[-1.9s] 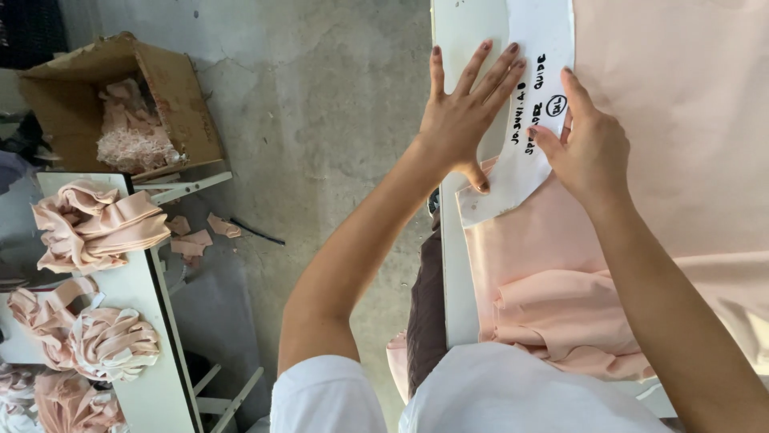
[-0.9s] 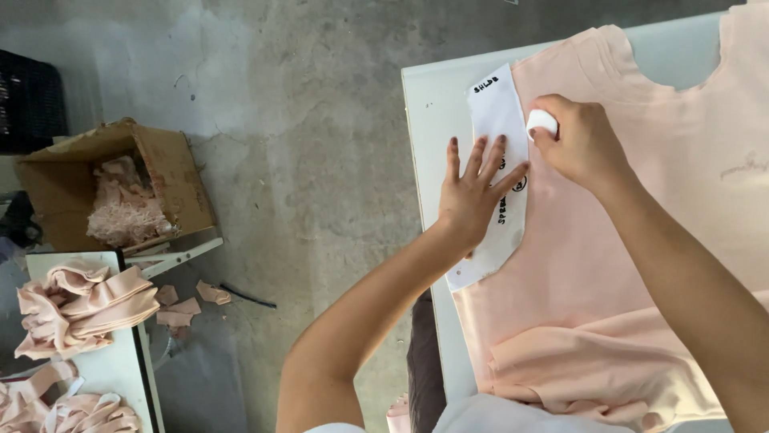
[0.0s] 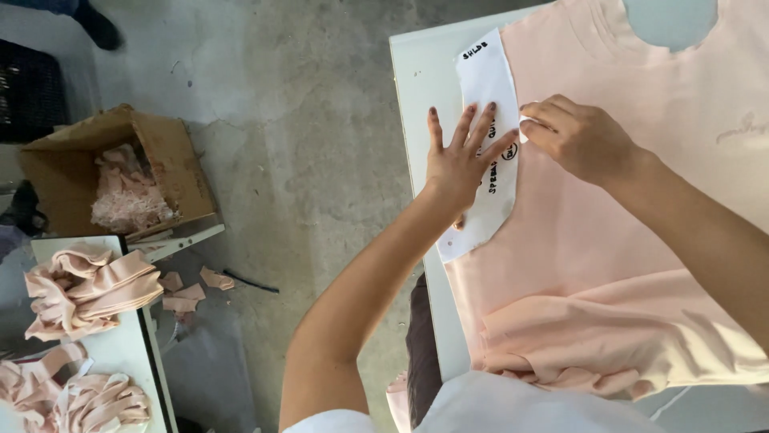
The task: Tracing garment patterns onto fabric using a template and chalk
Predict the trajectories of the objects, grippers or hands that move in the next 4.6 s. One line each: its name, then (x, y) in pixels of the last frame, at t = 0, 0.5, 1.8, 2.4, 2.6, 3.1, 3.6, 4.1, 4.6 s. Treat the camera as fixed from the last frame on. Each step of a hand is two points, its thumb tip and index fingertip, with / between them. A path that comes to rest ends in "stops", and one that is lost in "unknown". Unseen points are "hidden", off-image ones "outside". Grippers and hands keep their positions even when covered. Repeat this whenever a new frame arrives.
curved white and tan pattern template: (493, 147) (495, 147) (431, 155) outside (732, 180) outside outside outside outside
white tailor's chalk: (525, 127) (501, 235) (722, 260) hidden hidden hidden hidden hidden hidden
pink fabric shirt panel: (679, 204) (679, 204) (679, 204) (621, 212) (576, 219) (610, 212) (596, 214) stops
left hand: (456, 225)/(514, 131) (455, 225)/(517, 127) (478, 216)/(472, 212) (554, 236)/(526, 198) (522, 237)/(486, 197) outside outside outside (767, 119)/outside
right hand: (530, 125)/(531, 128) (527, 225)/(507, 230) (691, 263)/(692, 246) outside (761, 245)/(746, 250) outside outside outside outside

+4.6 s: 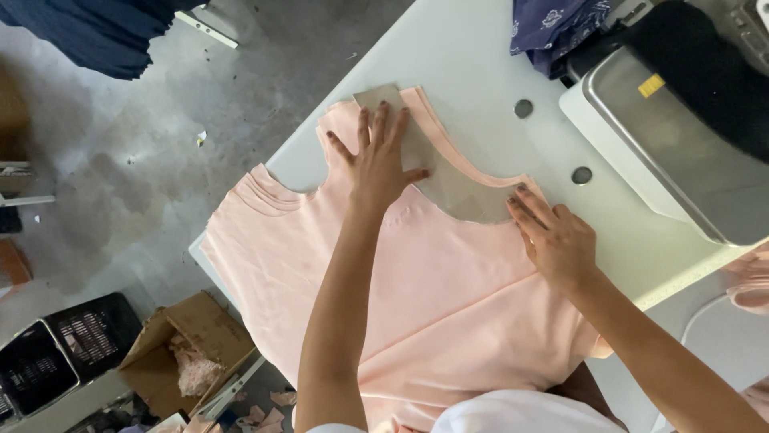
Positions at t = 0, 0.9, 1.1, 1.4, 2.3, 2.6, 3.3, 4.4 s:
curved white and tan pattern template: (435, 172) (443, 178) (452, 178) (452, 180) (456, 183) (450, 178) (454, 173) (431, 161)
white tailor's chalk: hidden hidden hidden (548, 220) (459, 169) (426, 150) (389, 61) (419, 191)
left hand: (425, 177)/(404, 112) (486, 223)/(416, 140) (488, 219)/(417, 137) (486, 217)/(413, 140) (489, 218)/(418, 138) (481, 201)/(421, 140) (457, 181)/(429, 140) (392, 143)/(372, 107)
right hand: (521, 217)/(510, 201) (525, 225)/(510, 204) (535, 222)/(510, 204) (555, 232)/(556, 208) (602, 197)/(557, 202) (427, 149)/(415, 138) (381, 60)/(382, 29) (421, 197)/(417, 188)

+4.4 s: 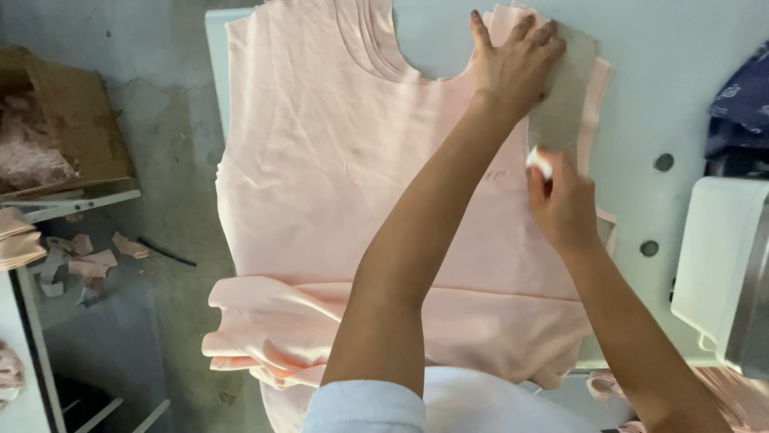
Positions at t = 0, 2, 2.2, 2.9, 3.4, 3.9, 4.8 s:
curved white and tan pattern template: (560, 142) (725, 140) (600, 156) (588, 146) (598, 138) stops
pink fabric shirt panel: (415, 229) (410, 318) (441, 324) stops
left hand: (540, 95)/(560, 42) (283, 355)/(270, 367) (316, 305)/(303, 291) (593, 123)/(613, 41) (591, 120)/(624, 37) (592, 118)/(624, 39) (607, 196)/(627, 72)
right hand: (535, 169)/(539, 158) (747, 177)/(736, 172) (552, 201)/(569, 194) (613, 227)/(632, 211) (629, 223)/(646, 214) (635, 223)/(647, 212) (626, 222)/(638, 211)

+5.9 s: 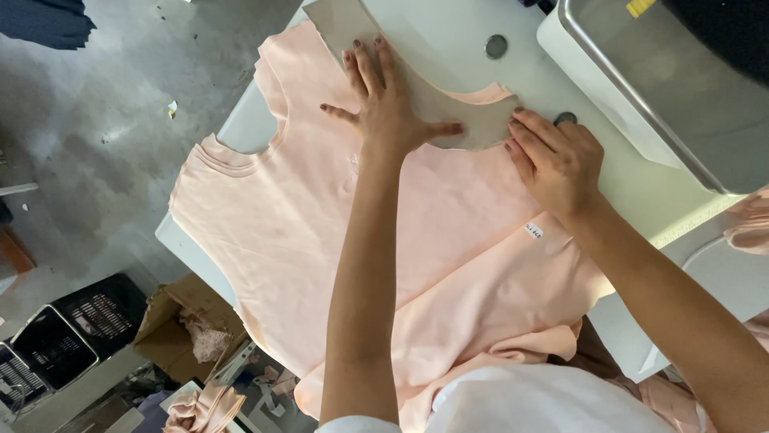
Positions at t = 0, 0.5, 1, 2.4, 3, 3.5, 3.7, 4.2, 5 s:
curved white and tan pattern template: (415, 102) (415, 102) (422, 103) (430, 104) (419, 95) (420, 94) (416, 96) (406, 96) (392, 102)
white tailor's chalk: hidden hidden hidden (517, 135) (345, 69) outside (468, 102) (420, 119) (437, 143)
left hand: (467, 135)/(372, 43) (466, 134)/(371, 41) (482, 145)/(383, 57) (478, 140)/(385, 56) (477, 144)/(417, 72) (486, 141)/(394, 58) (426, 97)/(393, 59) (367, 81)/(332, 36) (347, 201)/(305, 179)
right hand: (510, 134)/(513, 126) (513, 134)/(511, 126) (511, 138)/(508, 128) (554, 123)/(515, 131) (339, 70)/(333, 75) outside (464, 94)/(475, 84) (419, 117)/(413, 103) (406, 148)/(415, 107)

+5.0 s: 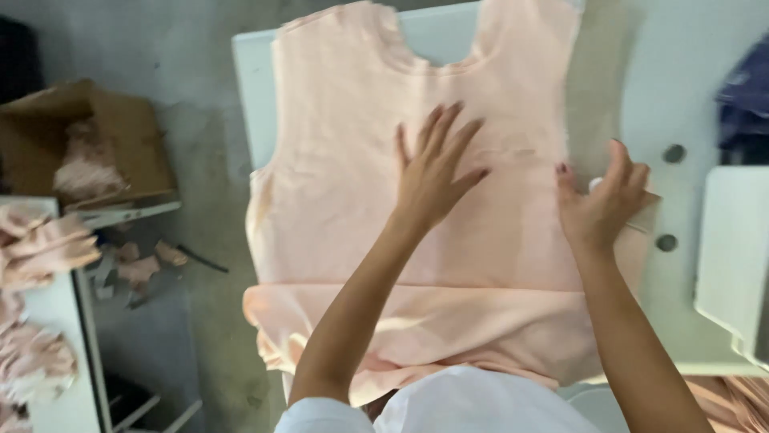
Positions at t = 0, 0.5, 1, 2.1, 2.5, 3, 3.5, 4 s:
curved white and tan pattern template: (595, 126) (524, 111) (448, 94) (289, 143) (294, 148) stops
white tailor's chalk: (597, 185) hidden hidden (319, 188) (323, 181) stops
pink fabric shirt panel: (439, 204) (462, 199) (441, 195) (409, 196) stops
left hand: (486, 170)/(478, 123) (375, 218)/(348, 185) (280, 216)/(271, 214) (249, 172)/(233, 121) (290, 182)/(273, 111) (288, 189)/(279, 109) stops

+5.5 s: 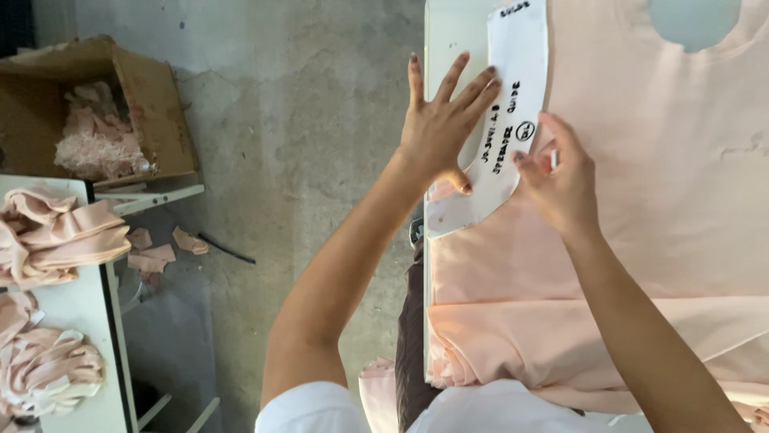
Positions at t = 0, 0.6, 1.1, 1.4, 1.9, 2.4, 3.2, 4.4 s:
curved white and tan pattern template: (509, 125) (510, 124) (516, 121) (518, 119) (512, 117) (504, 111) outside outside
white tailor's chalk: (553, 158) (559, 83) outside (559, 99) (470, 225) (541, 204) hidden hidden
pink fabric shirt panel: (661, 201) (661, 201) (661, 201) (661, 201) (661, 201) (661, 201) (664, 198) (611, 330)
left hand: (467, 192)/(500, 82) (465, 160)/(526, 106) (475, 146)/(532, 94) (470, 177)/(536, 92) (470, 146)/(531, 88) (491, 167)/(450, 53) (516, 47)/(483, 41) (483, 370)/(483, 375)
right hand: (516, 154)/(541, 117) (552, 88)/(561, 69) outside (585, 94)/(571, 112) (494, 225)/(489, 229) (552, 208)/(538, 183) outside outside

